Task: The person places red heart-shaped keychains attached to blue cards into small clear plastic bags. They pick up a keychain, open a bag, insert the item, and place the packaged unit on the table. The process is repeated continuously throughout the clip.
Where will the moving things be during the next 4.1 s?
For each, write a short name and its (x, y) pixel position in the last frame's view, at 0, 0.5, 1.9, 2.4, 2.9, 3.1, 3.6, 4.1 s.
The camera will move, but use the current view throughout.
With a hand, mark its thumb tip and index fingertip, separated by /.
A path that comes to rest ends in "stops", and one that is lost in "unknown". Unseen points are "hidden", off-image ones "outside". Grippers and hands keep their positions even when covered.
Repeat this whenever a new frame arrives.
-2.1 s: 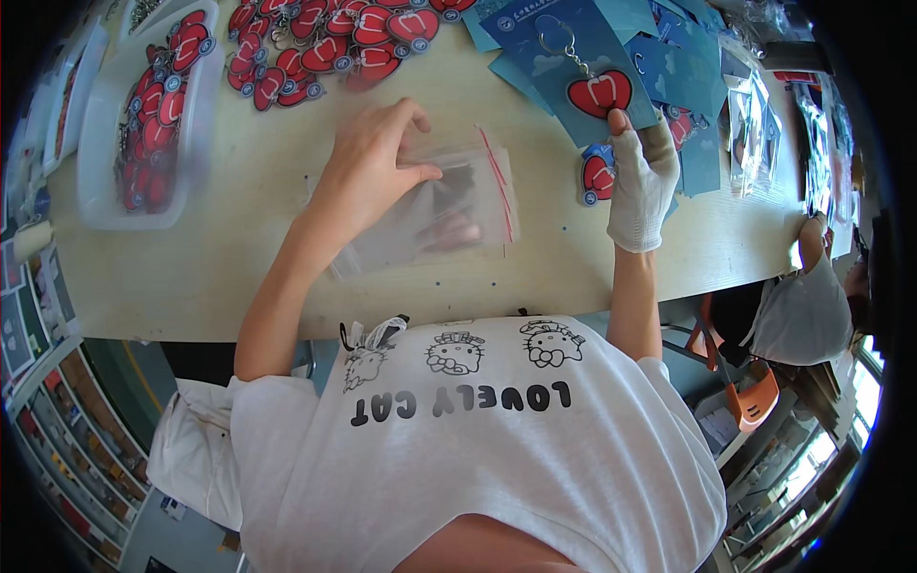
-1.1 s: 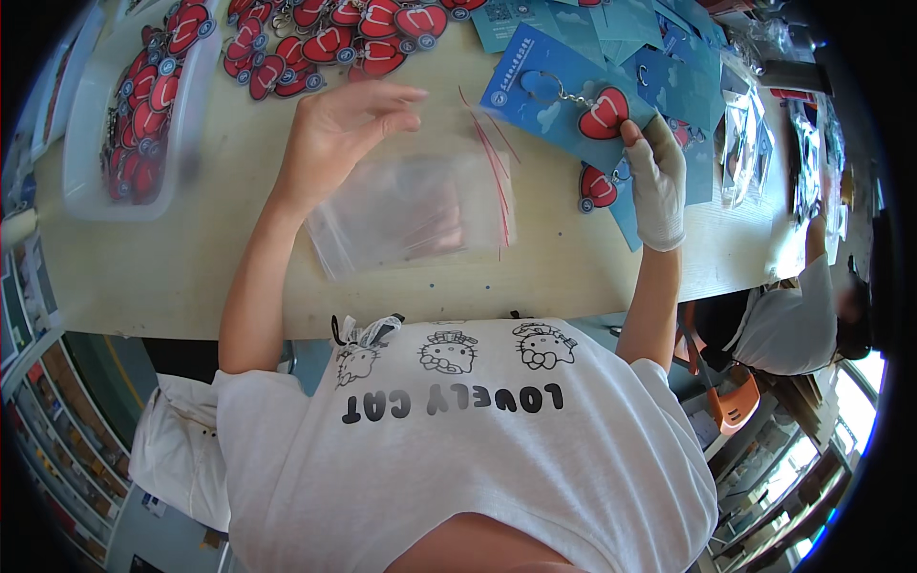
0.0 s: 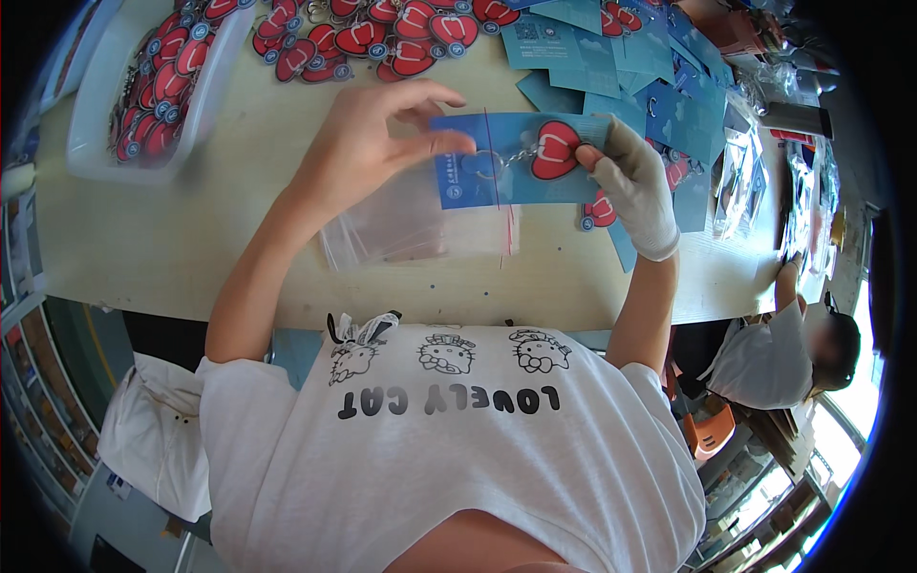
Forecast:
blue card with red heart keychain: (519, 159) (470, 178) (754, 162) hidden hidden hidden hidden hidden
small clear zip bag: (423, 165) (455, 183) (752, 164) hidden hidden hidden hidden hidden
blue card with red heart keychain: hidden (675, 120) (675, 120) (740, 145) (596, 87) (569, 90) (609, 109) (559, 101)
small clear zip bag: hidden hidden hidden hidden hidden hidden (408, 168) (427, 134)
left hand: (449, 136)/(450, 115) (486, 183)/(480, 163) (595, 163)/(610, 144) (610, 141)/(613, 130) (627, 105)/(608, 89) (561, 122)/(548, 88) (435, 166)/(429, 123) (449, 142)/(443, 136)
right hand: (596, 162)/(576, 130) (541, 166)/(528, 141) (704, 145)/(732, 155) (769, 198)/(778, 181) (630, 141)/(621, 115) (610, 148)/(600, 131) (641, 157)/(646, 134) (611, 134)/(603, 118)

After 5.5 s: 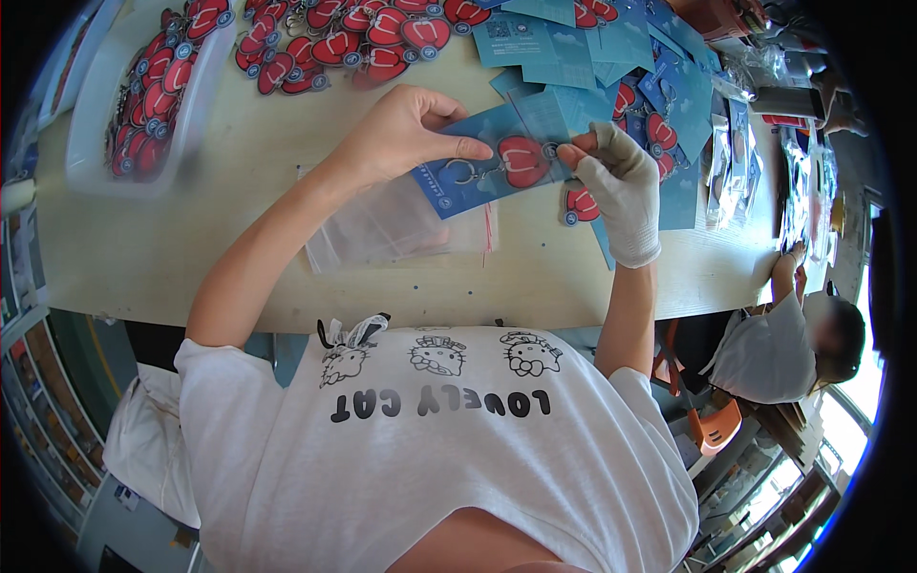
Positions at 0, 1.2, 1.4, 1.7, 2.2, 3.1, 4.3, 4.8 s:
blue card with red heart keychain: (494, 155) (739, 140) hidden hidden hidden hidden hidden hidden
small clear zip bag: (466, 165) (738, 142) hidden hidden hidden hidden hidden hidden
blue card with red heart keychain: (678, 97) (678, 97) (682, 109) (712, 107) (592, 64) (563, 99) (558, 115) (513, 154)
small clear zip bag: hidden hidden hidden hidden hidden (406, 176) (423, 145) (452, 159)
left hand: (485, 161)/(483, 147) (585, 138)/(598, 111) (580, 150)/(591, 133) (582, 108)/(585, 91) (594, 80)/(581, 69) (411, 162)/(398, 134) (431, 119)/(430, 122) (454, 143)/(457, 130)
right hand: (577, 156)/(568, 134) (703, 145)/(711, 155) (705, 138)/(715, 136) (724, 157)/(732, 142) (607, 143)/(613, 119) (602, 151)/(605, 130) (607, 159)/(610, 127) (580, 167)/(574, 129)

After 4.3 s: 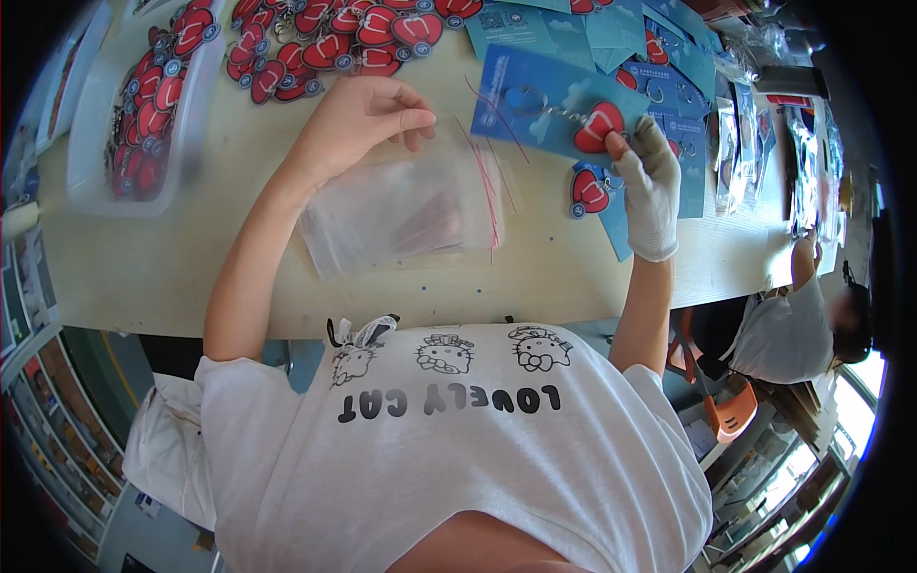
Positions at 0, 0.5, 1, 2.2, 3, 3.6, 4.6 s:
blue card with red heart keychain: (559, 105) (511, 148) (476, 163) (748, 147) (732, 109) hidden hidden
small clear zip bag: (423, 143) (453, 156) (479, 168) (748, 150) (733, 113) hidden hidden
blue card with red heart keychain: (685, 165) (685, 165) (685, 165) (685, 165) (693, 155) (620, 78) (588, 94)
left hand: (429, 117)/(428, 119) (453, 140)/(456, 127) (489, 155)/(492, 137) (686, 160)/(720, 115) (675, 147)/(697, 106) (628, 70)/(620, 37) (409, 167)/(402, 123)
right hand: (612, 148)/(613, 114) (584, 158)/(577, 119) (559, 177)/(551, 154) (756, 211)/(760, 199) (720, 140)/(750, 122) (632, 145)/(622, 121) (620, 144)/(616, 119)

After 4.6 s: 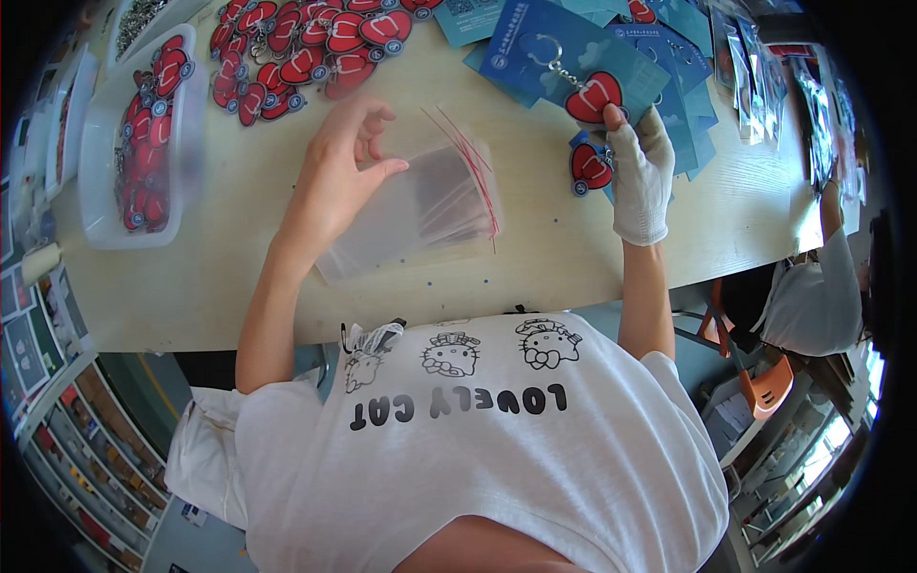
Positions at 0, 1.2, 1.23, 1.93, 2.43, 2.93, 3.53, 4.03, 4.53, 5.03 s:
blue card with red heart keychain: (573, 64) (533, 68) (535, 63) (493, 128) (448, 150) (443, 193) (761, 84) (755, 62) hidden hidden
small clear zip bag: (401, 179) (395, 148) (396, 148) (428, 157) (438, 157) (448, 192) (760, 87) (753, 64) hidden hidden
left hand: (401, 165)/(387, 123) (402, 140)/(395, 135) (403, 141)/(396, 137) (451, 141)/(443, 135) (474, 141)/(471, 128) (505, 163)/(517, 140) (670, 63)/(689, 30) (694, 20)/outside (689, 32)/(697, 17) (688, 35)/(701, 25)
right hand: (614, 113)/(608, 88) (583, 106)/(571, 86) (587, 103)/(574, 85) (563, 135)/(541, 109) (553, 143)/(542, 126) (544, 173)/(535, 154) (772, 151)/(769, 140) (711, 52)/(747, 35) (751, 78)/(767, 66) (743, 68)/(768, 63)

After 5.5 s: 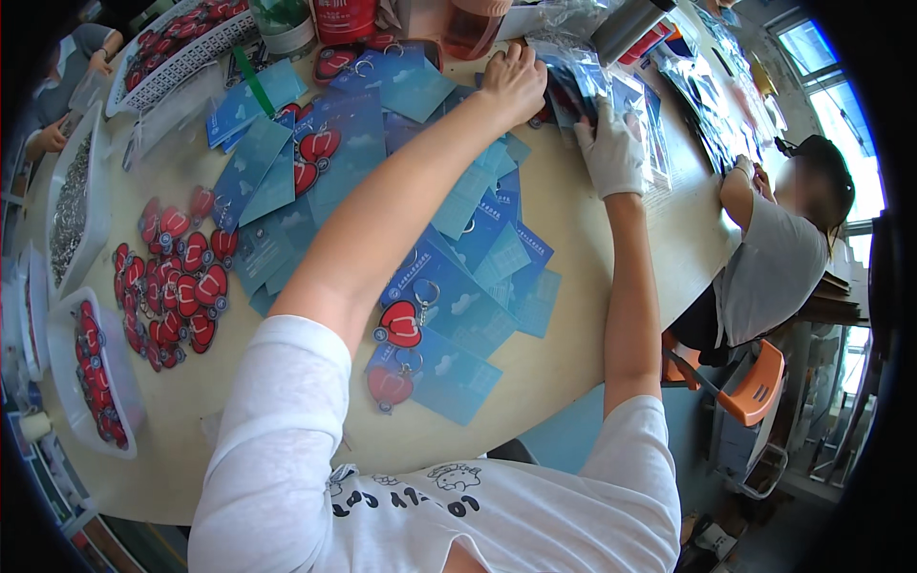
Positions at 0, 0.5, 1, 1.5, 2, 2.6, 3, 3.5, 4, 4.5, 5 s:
blue card with red heart keychain: (545, 103) (536, 116) (523, 176) (501, 254) stops
blue card with red heart keychain: (438, 372) (438, 372) (438, 372) (438, 372) (438, 372) (413, 347) (404, 353) (365, 379) (290, 318) (319, 304) (306, 317)
small clear zip bag: hidden hidden hidden hidden hidden hidden hidden hidden hidden (265, 422) (232, 403)
left hand: (532, 90)/(523, 70) (496, 125)/(510, 110) (524, 185)/(535, 169) (380, 299)/(411, 247) (313, 456)/(283, 396) (298, 388)/(289, 361) (326, 383)/(324, 357) (354, 417)/(345, 360) (280, 408)/(244, 373) (267, 406)/(246, 385) (244, 399)/(242, 399)
right hand: (578, 117)/(602, 98) (581, 115)/(601, 91) (564, 131)/(584, 99) (551, 184)/(572, 138) (406, 369)/(378, 314) (412, 348)/(425, 300) (409, 366)/(424, 315) (402, 399)/(398, 340) (349, 354)/(350, 314) (369, 338)/(378, 295) (367, 333)/(364, 301)

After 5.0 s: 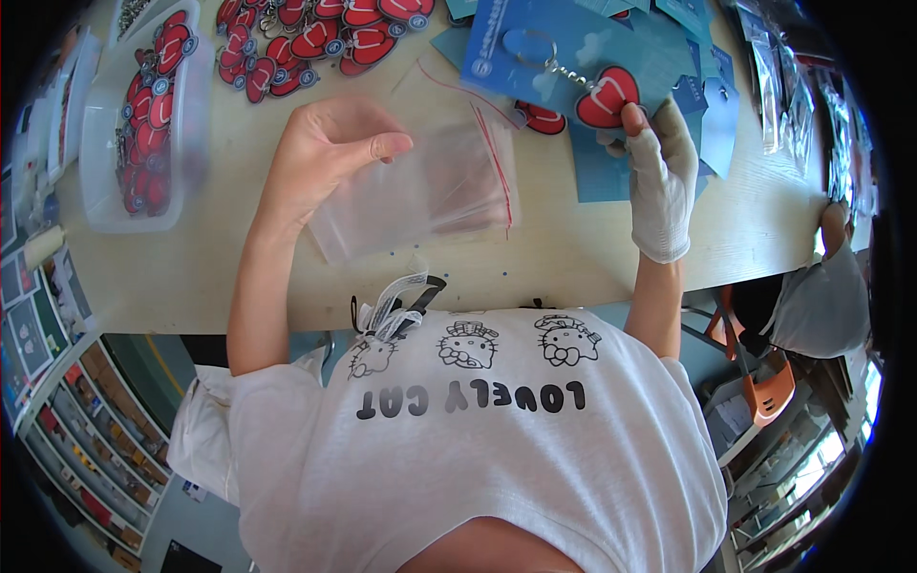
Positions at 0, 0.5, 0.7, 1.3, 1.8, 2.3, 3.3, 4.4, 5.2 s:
blue card with red heart keychain: (570, 64) (544, 131) (500, 146) (458, 188) (650, 114) (784, 96) hidden hidden hidden
small clear zip bag: (394, 136) (433, 161) (433, 171) (460, 188) (653, 116) (784, 99) hidden hidden hidden
blue card with red heart keychain: (602, 150) (602, 150) (602, 150) (602, 150) (602, 150) (609, 123) (703, 85) (543, 72) (583, 79)
small clear zip bag: hidden hidden hidden hidden hidden hidden hidden (415, 192) (407, 162)
left hand: (405, 140)/(397, 142) (463, 150)/(455, 143) (476, 152)/(471, 143) (518, 165)/(514, 148) (588, 91)/(586, 48) (605, 87)/(609, 62) (767, 80)/(735, 32) (462, 82)/(441, 55) (421, 152)/(410, 133)
right hand: (630, 113)/(619, 87) (631, 135)/(605, 93) (581, 149)/(554, 112) (574, 181)/(562, 167) (708, 179)/(705, 157) (691, 174)/(701, 161) (676, 152)/(653, 108) (604, 123)/(583, 124) (639, 124)/(626, 108)

